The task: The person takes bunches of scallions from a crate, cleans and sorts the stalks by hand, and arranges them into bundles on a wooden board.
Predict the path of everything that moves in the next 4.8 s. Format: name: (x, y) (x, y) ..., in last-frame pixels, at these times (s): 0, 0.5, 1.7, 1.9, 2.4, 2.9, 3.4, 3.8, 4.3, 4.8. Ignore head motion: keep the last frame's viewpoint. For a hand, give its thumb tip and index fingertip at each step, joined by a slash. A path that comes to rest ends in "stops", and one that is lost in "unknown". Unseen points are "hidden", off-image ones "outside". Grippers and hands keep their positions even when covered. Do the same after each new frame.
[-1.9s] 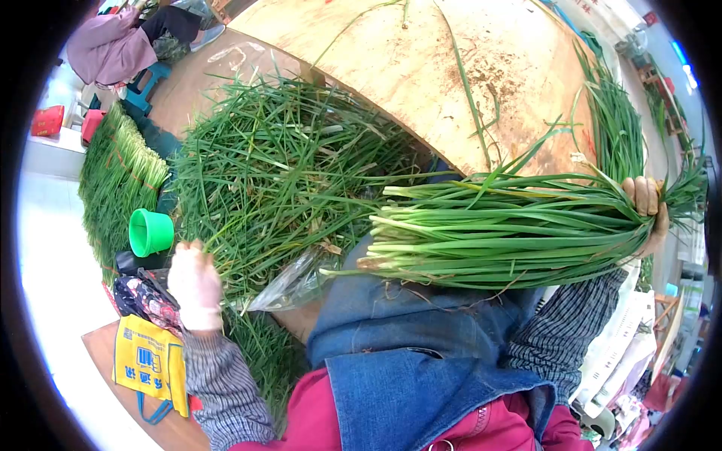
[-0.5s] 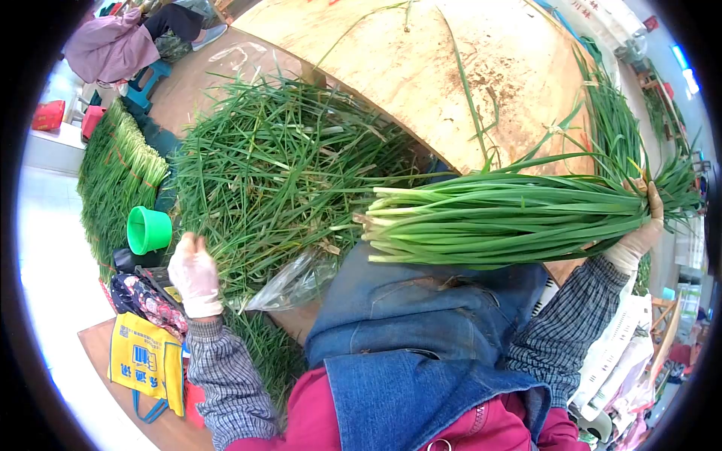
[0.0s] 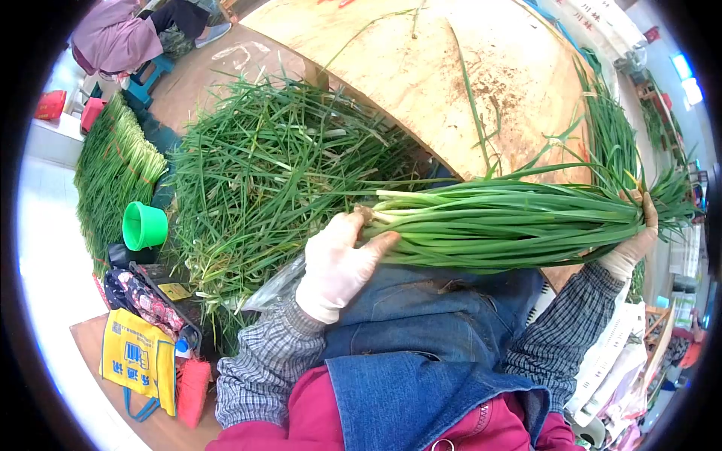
single scallion stalk: hidden hidden (437, 248) (368, 252) (371, 265) hidden hidden hidden hidden hidden
left hand: (383, 240)/(369, 212) (394, 245)/(396, 233) (367, 256)/(363, 250) (279, 265)/(275, 263) (283, 279)/(277, 278) (340, 248)/(340, 214) (327, 238)/(333, 231) (210, 258)/(210, 243) (301, 219)/(306, 222) (389, 240)/(387, 229)
right hand: (645, 197)/(639, 190) (645, 197)/(640, 191) (642, 198)/(637, 190) (644, 196)/(638, 193) (634, 193)/(635, 179) (643, 186)/(637, 176) (643, 196)/(637, 178) (646, 185)/(639, 183) (646, 188)/(638, 201) (646, 195)/(638, 210)

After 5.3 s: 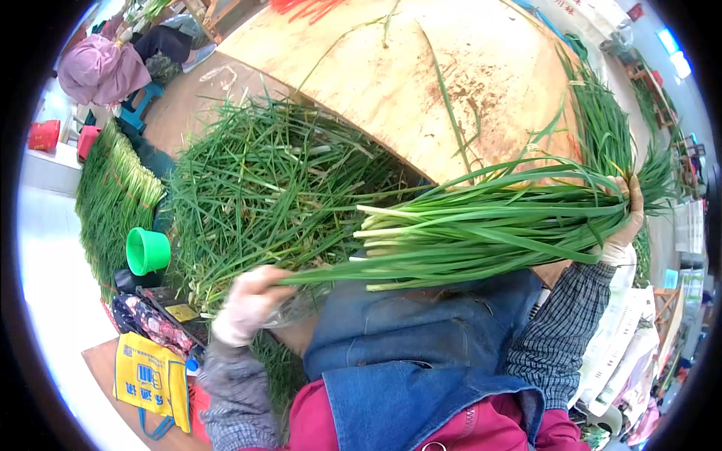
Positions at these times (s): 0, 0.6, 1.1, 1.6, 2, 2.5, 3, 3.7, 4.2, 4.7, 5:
large bunch of scallions: (510, 228) (517, 252) (517, 282) (522, 291) (516, 281) (519, 282) (518, 287) (523, 294) (522, 300) (531, 304) (531, 297)
single scallion stalk: (378, 268) (326, 52) (350, 58) stops
loose scallion leaf: (449, 107) (449, 107) (449, 107) (449, 107) (449, 107) (449, 107) (449, 107) (449, 107) (449, 107) (440, 105) (393, 105)
left hand: (290, 296)/(293, 280) (297, 72)/(289, 51) (370, 226)/(388, 206) (396, 233)/(413, 226) (306, 240)/(307, 224) (413, 261)/(414, 248) (278, 230)/(282, 229) (413, 265)/(420, 254) (372, 274)/(376, 266) (495, 194)/(506, 162) (440, 164)/(437, 139)
right hand: (634, 178)/(625, 194) (659, 223)/(652, 225) (666, 291)/(664, 294) (670, 299)/(666, 306) (665, 291)/(666, 294) (664, 295)/(664, 294) (664, 309)/(668, 304) (670, 314)/(667, 319) (671, 320)/(666, 326) (677, 325)/(671, 332) (674, 321)/(668, 325)

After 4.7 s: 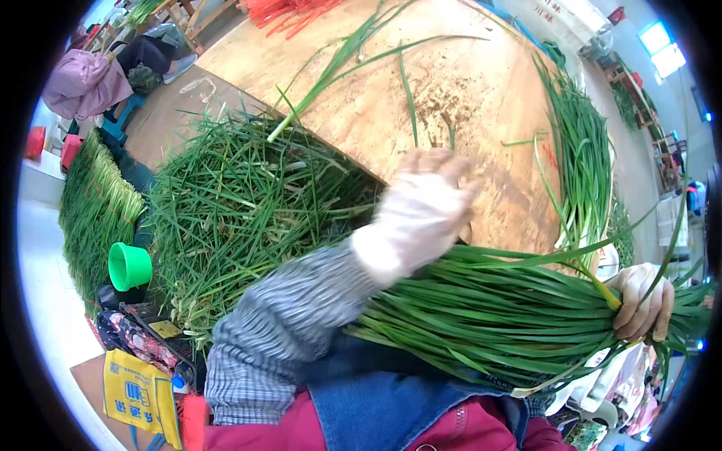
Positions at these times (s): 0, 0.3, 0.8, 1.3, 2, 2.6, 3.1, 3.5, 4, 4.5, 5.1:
large bunch of scallions: (508, 316) (508, 308) (523, 316) (536, 302) (557, 197) (427, 100) stops
small bunch of cleaned scallions: hidden hidden hidden hidden hidden hidden hidden (514, 168) (540, 190) (525, 188) (538, 187)
loose scallion leaf: (412, 124) (364, 125) hidden hidden hidden hidden hidden hidden hidden hidden hidden
left hand: (467, 211)/(479, 180) (413, 182)/(410, 156) (528, 219)/(576, 177) (205, 274)/(198, 238) (422, 191)/(459, 202) (343, 78)/(331, 67) (392, 170)/(397, 153) (465, 243)/(472, 224) (465, 214)/(461, 207) (480, 222)/(480, 214) (368, 265)/(382, 248)
right hand: (658, 332)/(651, 340) (655, 328)/(649, 332) (659, 331)/(658, 329) (658, 313)/(662, 307) unknown

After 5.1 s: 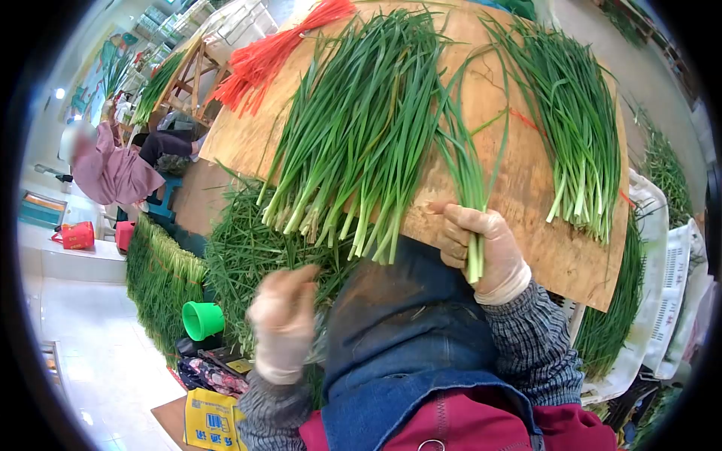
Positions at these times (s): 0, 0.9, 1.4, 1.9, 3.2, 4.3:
small bunch of cleaned scallions: (465, 169) (455, 174) (471, 180) (435, 183) (428, 162) (411, 180)
left hand: (311, 284)/(312, 271) (370, 281)/(382, 263) (410, 266)/(407, 261) (406, 266)/(417, 270) (310, 305)/(297, 287) (357, 243)/(344, 232)
right hand: (459, 202)/(434, 209) (452, 223)/(429, 220) (466, 230)/(451, 227) (415, 245)/(416, 251) (427, 199)/(413, 192) (397, 230)/(391, 231)

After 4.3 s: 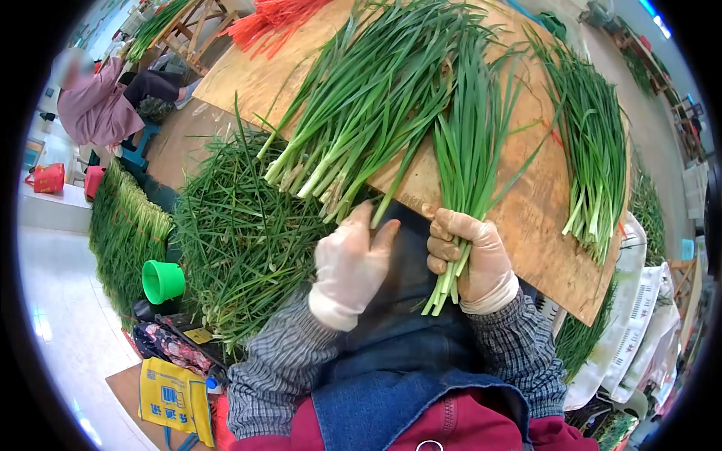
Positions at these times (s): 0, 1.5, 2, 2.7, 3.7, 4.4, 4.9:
small bunch of cleaned scallions: (470, 163) (467, 172) (479, 170) (512, 168) (507, 173) (498, 172) (506, 171)
left hand: (383, 220)/(369, 205) (347, 305)/(344, 302) (415, 218)/(409, 204) (144, 308)/(140, 301) (246, 283)/(233, 268) (204, 310)/(205, 301) (442, 165)/(442, 171)
right hand: (446, 214)/(434, 214) (437, 226)/(437, 220) (465, 229)/(449, 211) (514, 223)/(491, 215) (504, 226)/(490, 223) (495, 224)/(480, 221) (492, 229)/(469, 220)

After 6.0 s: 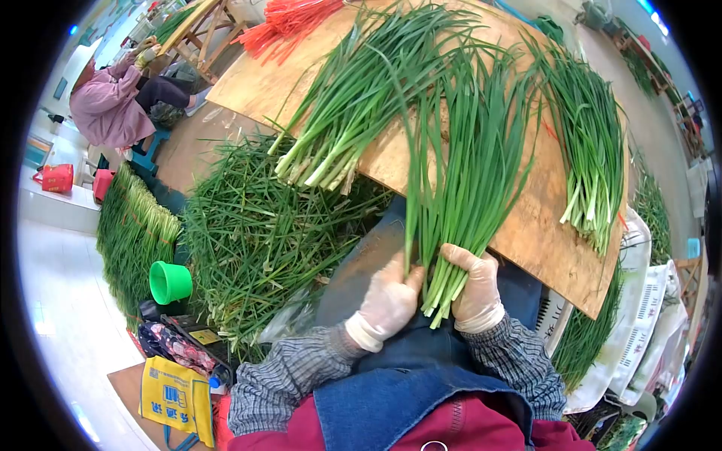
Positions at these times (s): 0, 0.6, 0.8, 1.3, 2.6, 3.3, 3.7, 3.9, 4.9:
small bunch of cleaned scallions: (474, 180) (514, 133) (515, 137) (495, 140) (615, 153) (615, 154) (613, 154) (614, 151) (602, 131)
left hand: (421, 270)/(417, 240) (353, 170)/(341, 150) (479, 254)/(451, 184) (457, 271)/(419, 179) (609, 158)/(594, 137) (610, 200)/(622, 201) (610, 202)/(622, 201) (616, 186)/(628, 178) (406, 222)/(414, 203)
right hand: (449, 248)/(441, 232) (503, 195)/(496, 196) (505, 182)/(493, 179) (478, 187)/(457, 180) (612, 191)/(602, 192) (624, 205)/(622, 219) (623, 176)/(622, 171) (614, 185)/(614, 182) (636, 153)/(627, 144)

